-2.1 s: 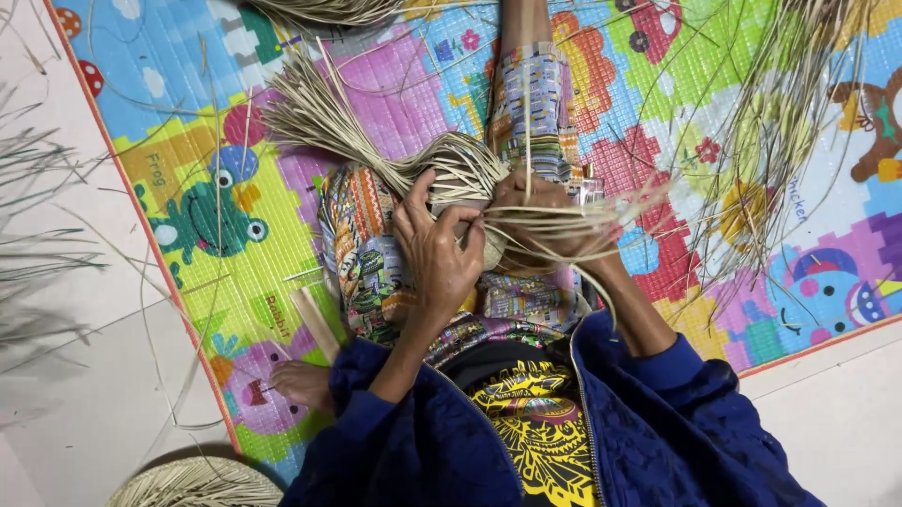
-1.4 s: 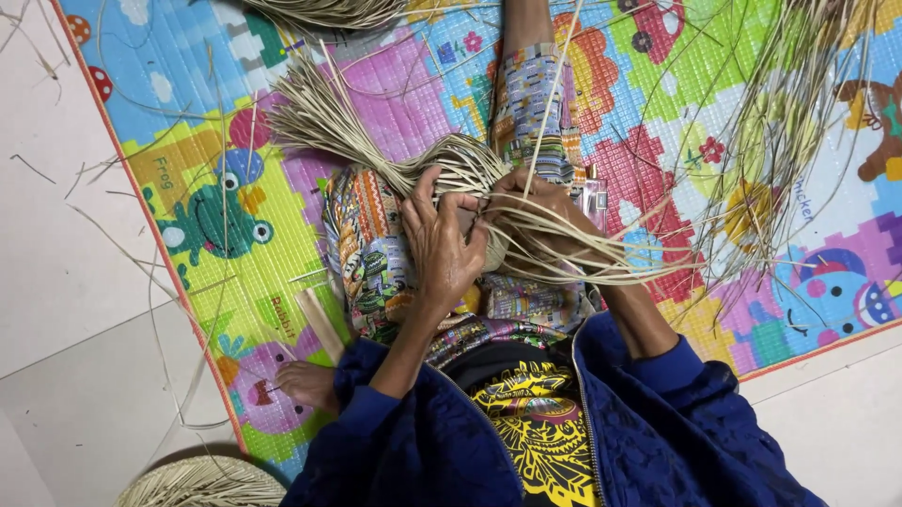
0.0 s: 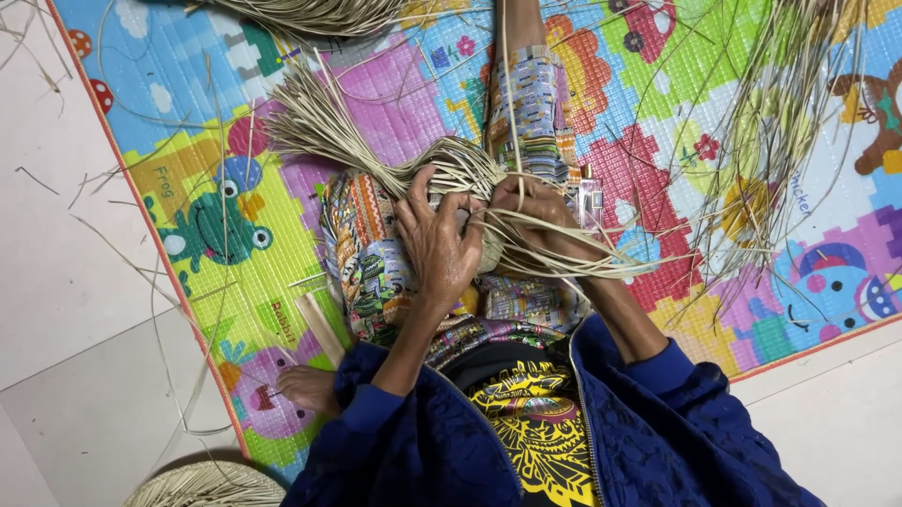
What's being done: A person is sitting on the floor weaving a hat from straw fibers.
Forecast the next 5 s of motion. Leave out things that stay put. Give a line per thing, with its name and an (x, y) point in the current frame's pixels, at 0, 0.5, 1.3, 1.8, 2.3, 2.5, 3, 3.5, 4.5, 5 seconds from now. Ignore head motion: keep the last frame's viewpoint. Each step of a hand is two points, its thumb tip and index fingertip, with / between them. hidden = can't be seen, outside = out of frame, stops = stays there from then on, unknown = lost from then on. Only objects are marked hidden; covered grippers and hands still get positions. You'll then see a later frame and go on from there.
partly woven straw hat: (461, 193) (459, 192) (461, 195) (468, 199) (463, 215) (459, 213) (469, 199) (462, 201) (455, 206) (469, 209)
left hand: (476, 210)/(471, 212) (478, 216)/(469, 204) (481, 219)/(475, 210) (479, 210)/(479, 206) (435, 138)/(443, 137) (365, 91)/(375, 110) (515, 241)/(507, 213) (523, 271)/(513, 233) (525, 265)/(516, 236) (538, 266)/(530, 246)
right hand: (495, 215)/(487, 211) (493, 202)/(483, 202) (496, 212)/(502, 207) (489, 283)/(499, 226) (629, 334)/(626, 340) (654, 330)/(664, 323) (535, 240)/(530, 237) (517, 207)/(514, 202) (479, 219)/(486, 221) (481, 168)/(471, 127)

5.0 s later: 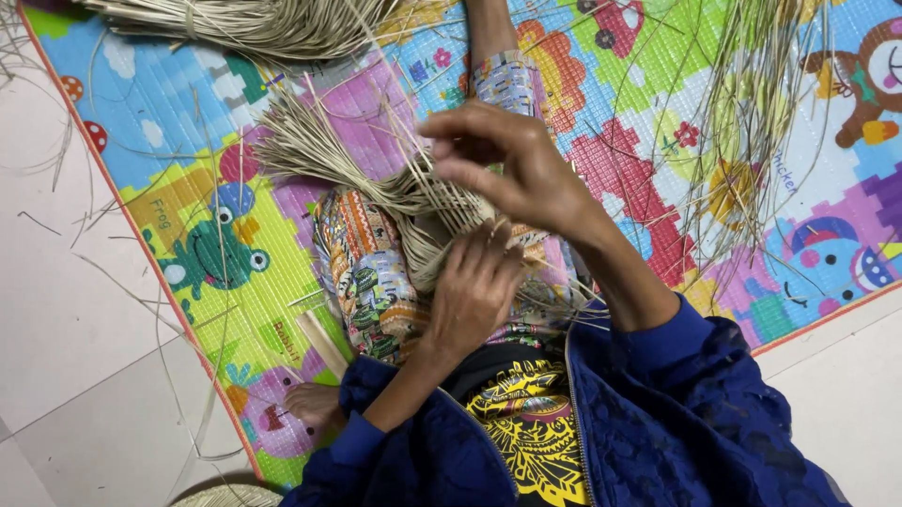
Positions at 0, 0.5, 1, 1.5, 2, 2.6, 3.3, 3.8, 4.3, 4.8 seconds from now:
left hand: (520, 264)/(510, 245) (461, 214)/(454, 215) (445, 242)/(443, 246) (424, 258)/(427, 260) (414, 264)/(416, 266) (404, 277)/(403, 278) (379, 266)/(383, 260) (257, 200)/(259, 206) (302, 274)/(311, 265) (316, 285)/(323, 275)
right hand: (440, 177)/(425, 137) (462, 205)/(461, 198) (465, 216)/(467, 207) (453, 203)/(450, 200) (451, 194)/(450, 191) (451, 198)/(451, 185) (393, 266)/(405, 262) (396, 270)/(408, 266) (387, 270)/(402, 266) (385, 274)/(398, 270)

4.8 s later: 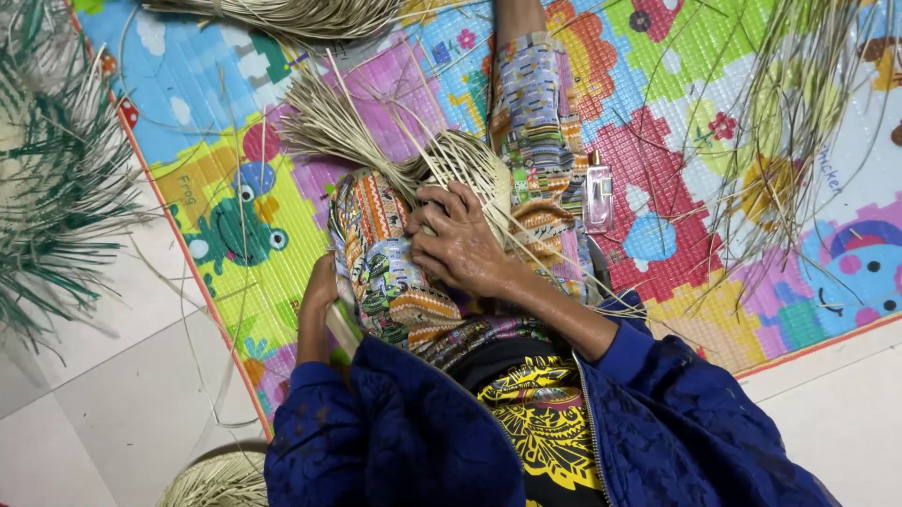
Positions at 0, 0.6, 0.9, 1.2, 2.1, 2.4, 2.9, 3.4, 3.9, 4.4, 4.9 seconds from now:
partly woven straw hat: (464, 186) (464, 193) (470, 198) (470, 200) (476, 202) (474, 201) (477, 199) (475, 199) (466, 191) (467, 192) (464, 198)
left hand: (342, 267)/(349, 258) (430, 192)/(430, 183) (449, 163)/(435, 157) (448, 154)/(432, 154) (461, 151)/(449, 156) (478, 155)/(457, 160) (494, 166)/(481, 155) (668, 379)/(710, 345) (466, 222)/(434, 166) (471, 226)/(445, 162) (472, 232)/(446, 172)
right hand: (409, 255)/(422, 252) (527, 236)/(534, 215) (504, 239)/(515, 198) (511, 208)/(513, 199) (499, 238)/(494, 185) (495, 239)/(494, 182) (496, 237)/(497, 184) (504, 227)/(503, 195) (490, 231)/(483, 179) (477, 243)/(470, 211) (474, 198)/(480, 186)

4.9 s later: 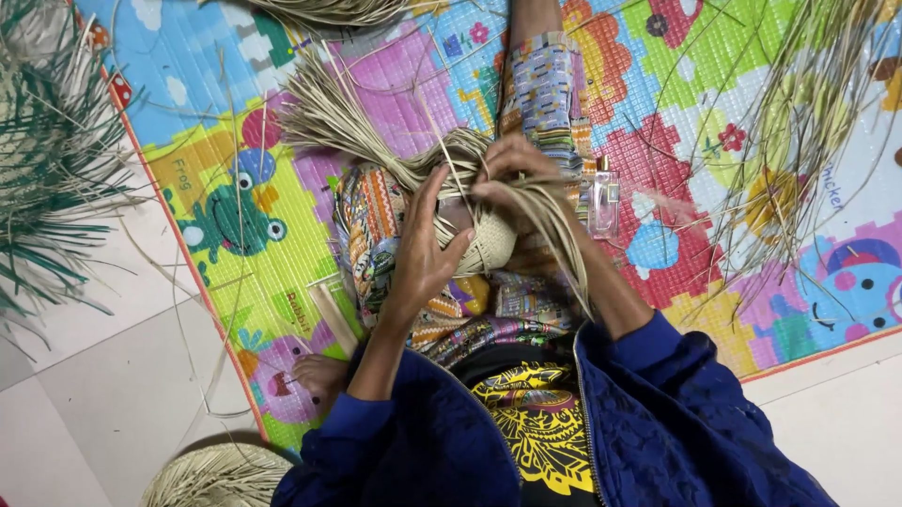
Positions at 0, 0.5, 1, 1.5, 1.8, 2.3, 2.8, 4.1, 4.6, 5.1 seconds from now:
left hand: (468, 235)/(445, 173) (471, 228)/(462, 214) (462, 225)/(463, 226) (461, 225)/(461, 225) (466, 233)/(457, 223) (463, 233)/(462, 229) (463, 228)/(462, 228) (466, 220)/(461, 218) (475, 228)/(460, 215) (484, 222)/(479, 216)
right hand: (473, 200)/(479, 188) (474, 219)/(465, 188) (473, 224)/(474, 219) (481, 242)/(483, 240) (479, 243)/(484, 241) (478, 219)/(473, 212) (477, 236)/(481, 225) (485, 220)/(484, 213) (489, 224)/(480, 212) (515, 212)/(511, 214)

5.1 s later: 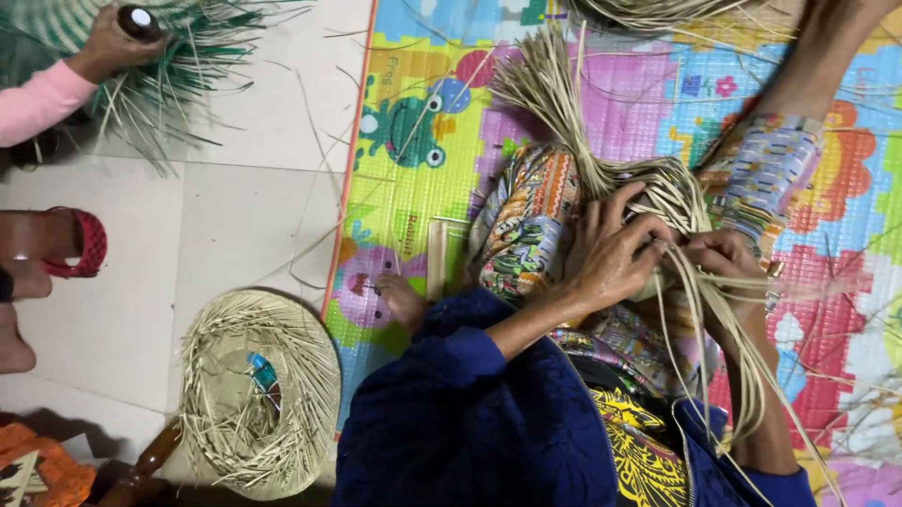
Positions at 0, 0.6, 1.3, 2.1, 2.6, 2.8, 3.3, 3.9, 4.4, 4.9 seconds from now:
left hand: (661, 249)/(662, 240) (664, 263)/(671, 239) (674, 245)/(663, 231) (689, 252)/(676, 231) (677, 250)/(675, 229) (664, 247)/(666, 230) (662, 242)/(672, 226) (675, 243)/(673, 227) (671, 219)/(675, 223) (664, 57)/(635, 93)
right hand: (695, 256)/(687, 256) (684, 266)/(688, 248) (691, 249)/(685, 242) (702, 258)/(710, 249) (692, 235)/(697, 227) (688, 253)/(685, 244) (684, 241)/(690, 233) (696, 256)/(691, 246) (644, 363)/(634, 351) (848, 436)/(876, 442)

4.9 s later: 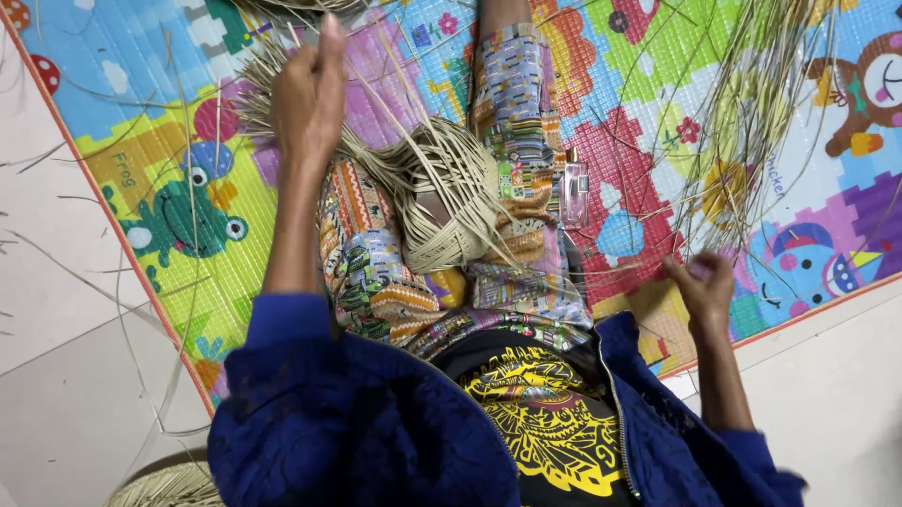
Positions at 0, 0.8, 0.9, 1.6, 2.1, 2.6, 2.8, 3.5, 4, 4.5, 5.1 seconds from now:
left hand: (339, 42)/(346, 83) (506, 254)/(502, 243) (503, 254)/(499, 246) (499, 220)/(505, 210) (482, 178)/(477, 176) (325, 120)/(346, 98) (94, 108)/(88, 58) (462, 188)/(449, 186) (431, 214)/(429, 221) (403, 245)/(404, 248) (394, 254)/(402, 252)
right hand: (674, 262)/(691, 255) (477, 191)/(482, 191) (478, 190)/(482, 189) (479, 182)/(487, 184) (492, 183)/(491, 179) (485, 190)/(483, 187) (492, 187)/(486, 181) (489, 188)/(479, 181) (487, 186)/(475, 183) (477, 191)/(466, 195) (452, 219)/(457, 197)

